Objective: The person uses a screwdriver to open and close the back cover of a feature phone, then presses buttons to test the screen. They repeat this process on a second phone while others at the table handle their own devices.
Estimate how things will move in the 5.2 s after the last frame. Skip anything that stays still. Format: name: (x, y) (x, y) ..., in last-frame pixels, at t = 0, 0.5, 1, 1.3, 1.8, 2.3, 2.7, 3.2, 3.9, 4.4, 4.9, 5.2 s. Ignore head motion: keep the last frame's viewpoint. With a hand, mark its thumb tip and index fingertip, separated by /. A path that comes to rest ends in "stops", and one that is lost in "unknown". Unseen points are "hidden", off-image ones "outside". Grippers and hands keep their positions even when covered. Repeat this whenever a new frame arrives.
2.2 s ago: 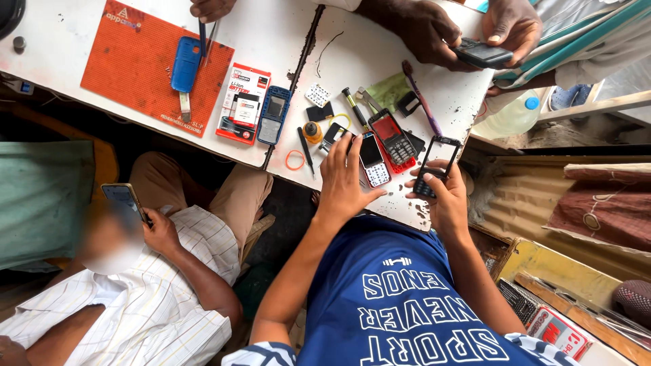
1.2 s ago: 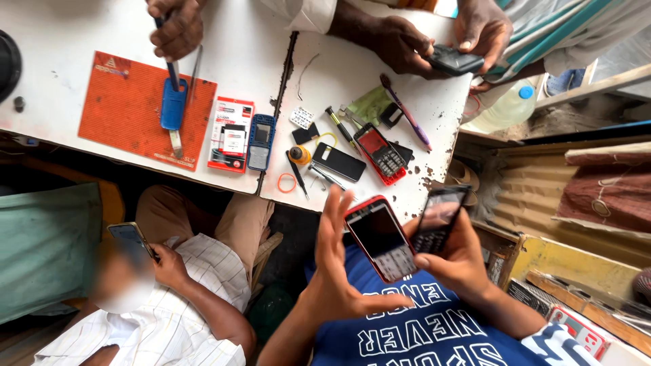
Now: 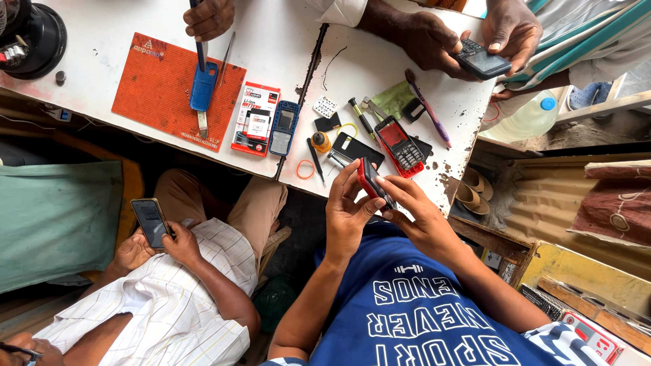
red feature phone body: (372, 184) (380, 185) (375, 180) (369, 194) (363, 193) (372, 187) (378, 176) (371, 187) (363, 198) (358, 184) (375, 180) (393, 174)
black phone front cover with keypad: (380, 185) (391, 187) (377, 197) (369, 203) (370, 196) (371, 189) (372, 183) (370, 190) (367, 200) (359, 187) (375, 182) (393, 176)
left hand: (381, 200)/(360, 163) (398, 198)/(375, 155) (397, 194)/(368, 158) (359, 189)/(353, 166) (349, 194)/(350, 182) (344, 201)/(345, 184) (343, 191)/(338, 179) (369, 198)/(363, 183) (346, 208)/(355, 193) (347, 191)/(331, 160) (365, 180)/(351, 146) (382, 178)/(370, 144)
right hand: (384, 218)/(377, 180) (388, 219)/(389, 176) (384, 213)/(384, 178) (383, 215)/(377, 186) (364, 194)/(363, 177) (389, 190)/(388, 170) (395, 181)/(395, 166) (375, 189)/(371, 170) (370, 209)/(354, 187) (370, 196)/(356, 169) (391, 193)/(377, 164) (388, 189)/(388, 167)

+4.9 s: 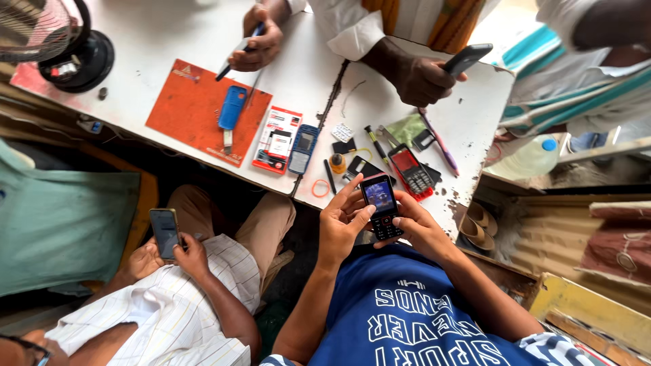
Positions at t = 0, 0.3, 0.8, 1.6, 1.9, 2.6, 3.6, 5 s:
red feature phone body: (381, 206) (399, 202) (408, 196) (412, 196) (402, 196) (390, 196) (391, 199) (388, 202)
black phone front cover with keypad: (381, 208) (398, 204) (408, 198) (412, 198) (402, 198) (390, 198) (392, 201) (388, 204)
left hand: (372, 207)/(360, 173) (388, 205)/(378, 172) (397, 197)/(390, 164) (400, 208)/(392, 161) (391, 223)/(378, 162) (381, 224)/(363, 168) stops
right hand: (396, 220)/(384, 191) (393, 216)/(394, 195) (404, 221)/(404, 185) (425, 215)/(411, 183) (416, 214)/(404, 182) (387, 225)/(386, 184) (391, 226)/(388, 185) (399, 222)/(387, 189)

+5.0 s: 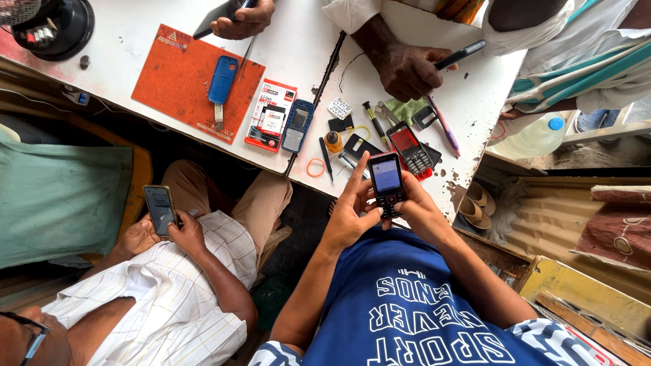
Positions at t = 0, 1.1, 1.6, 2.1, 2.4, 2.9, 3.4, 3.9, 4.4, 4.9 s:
red feature phone body: (388, 185) (391, 184) (390, 184) (388, 185) (391, 185) (396, 185) (392, 180) (398, 178) (407, 168) (383, 169)
black phone front cover with keypad: (388, 187) (391, 186) (390, 186) (388, 187) (391, 187) (396, 187) (393, 182) (399, 180) (407, 170) (382, 171)
left hand: (381, 212)/(364, 152) (382, 207)/(365, 154) (381, 208)/(365, 154) (379, 207)/(365, 153) (381, 207)/(367, 154) (384, 192)/(375, 163) (280, 217)/(274, 197) (134, 216)/(139, 201) (384, 196)/(380, 176) (400, 190)/(364, 142)
right hand: (398, 206)/(386, 172) (391, 217)/(387, 169) (397, 212)/(387, 171) (404, 201)/(389, 168) (405, 201)/(390, 170) (385, 206)/(401, 167) (389, 197)/(399, 162) (392, 196)/(404, 158) (394, 188)/(412, 153) (405, 201)/(397, 158)

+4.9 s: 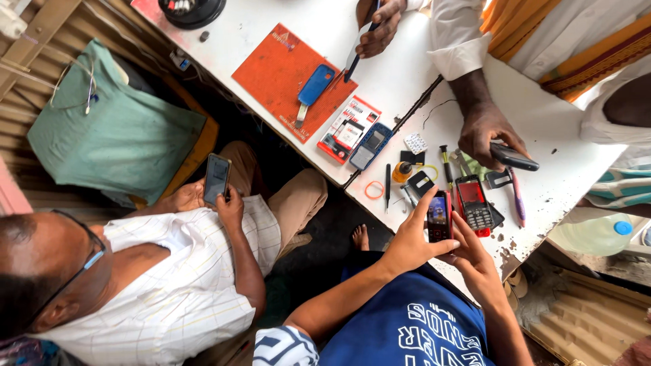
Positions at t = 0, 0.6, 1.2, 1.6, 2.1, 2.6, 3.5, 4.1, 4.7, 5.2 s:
red feature phone body: (440, 219) (439, 208) (401, 204) (406, 201) (416, 202) (421, 205) (436, 204) (437, 209) (450, 241) (451, 245)
black phone front cover with keypad: (438, 221) (437, 211) (400, 207) (406, 203) (415, 204) (420, 208) (435, 207) (437, 211) (449, 243) (450, 247)
left hand: (452, 245)/(431, 187) (455, 231)/(431, 179) (418, 226)/(382, 180) (425, 222)/(393, 175) (434, 224)/(405, 174) (439, 226)/(413, 177) (449, 234)/(430, 181) (449, 232)/(435, 184) (458, 273)/(459, 211) (451, 274)/(462, 215)
right hand: (451, 258)/(456, 214) (457, 243)/(456, 209) (431, 235)/(423, 206) (432, 232)/(425, 205) (436, 233)/(431, 207) (440, 236)/(434, 211) (453, 242)/(454, 217) (449, 242)/(451, 216) (455, 265)/(457, 244) (456, 251)/(460, 231)

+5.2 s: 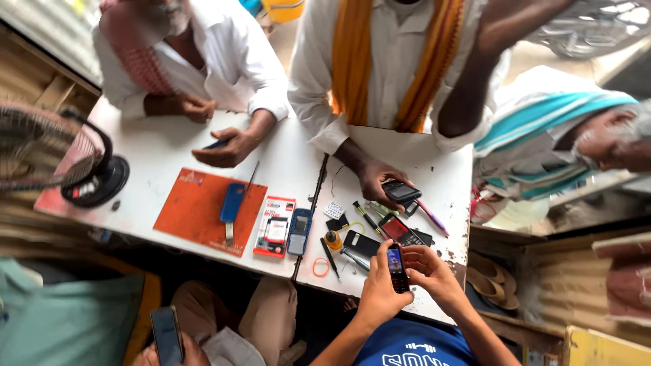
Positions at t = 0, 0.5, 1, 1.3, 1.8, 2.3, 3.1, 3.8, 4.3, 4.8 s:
red feature phone body: (398, 268) (396, 271) (395, 279) (396, 287) (403, 283) (400, 288) (397, 304) (384, 301) (388, 321) (393, 316)
black phone front cover with keypad: (398, 270) (396, 273) (394, 281) (395, 288) (401, 283) (398, 288) (396, 304) (383, 301) (387, 320) (391, 314)
left hand: (409, 293)/(389, 239) (405, 297)/(390, 242) (394, 302)/(395, 254) (387, 312)/(397, 263) (394, 298)/(392, 267) (389, 299)/(393, 273) (381, 312)/(392, 289) (369, 309)/(382, 283) (368, 324)/(387, 299) (373, 315)/(389, 277)
right hand: (406, 271)/(401, 252) (404, 258)/(398, 247) (405, 257)/(401, 257) (409, 274)/(394, 262) (423, 273)/(415, 269) (421, 271)/(419, 273) (419, 238)/(413, 234) (405, 294)/(394, 291) (411, 320)/(393, 298) (400, 305)/(389, 284)

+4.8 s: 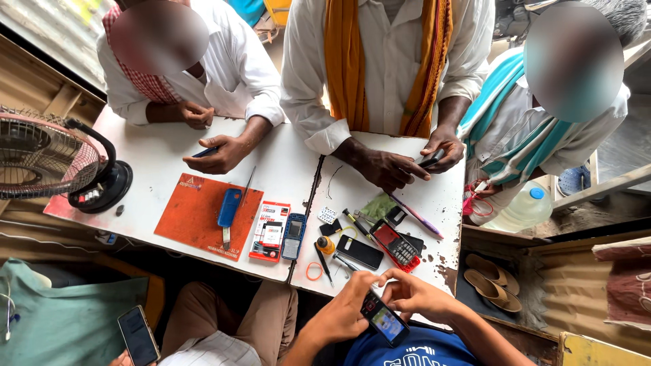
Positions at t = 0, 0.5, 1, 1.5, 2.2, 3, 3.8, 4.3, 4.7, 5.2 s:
red feature phone body: (384, 318) (378, 277) (380, 278) (381, 279) (384, 280) (380, 293) (381, 291) (393, 276) (416, 259) (415, 252)
black phone front cover with keypad: (382, 316) (377, 275) (380, 276) (380, 277) (384, 278) (381, 291) (383, 290) (391, 272) (357, 254) (357, 253)
left hand: (364, 317)/(379, 278) (397, 294)/(363, 252) (397, 297)/(367, 252) (398, 299)/(368, 253) (395, 304)/(370, 255) (380, 322)/(372, 268) (379, 309)/(381, 273) (392, 290)/(390, 255) (351, 252)/(363, 247) (367, 258)/(363, 251)
right hand: (392, 306)/(381, 286) (394, 284)/(385, 252) (392, 276)/(385, 252) (393, 274)/(387, 253) (399, 264)/(398, 262) (401, 280)/(381, 269) (401, 276)/(396, 273) (422, 269)/(413, 263) (444, 262)/(439, 253) (447, 257)/(441, 249)

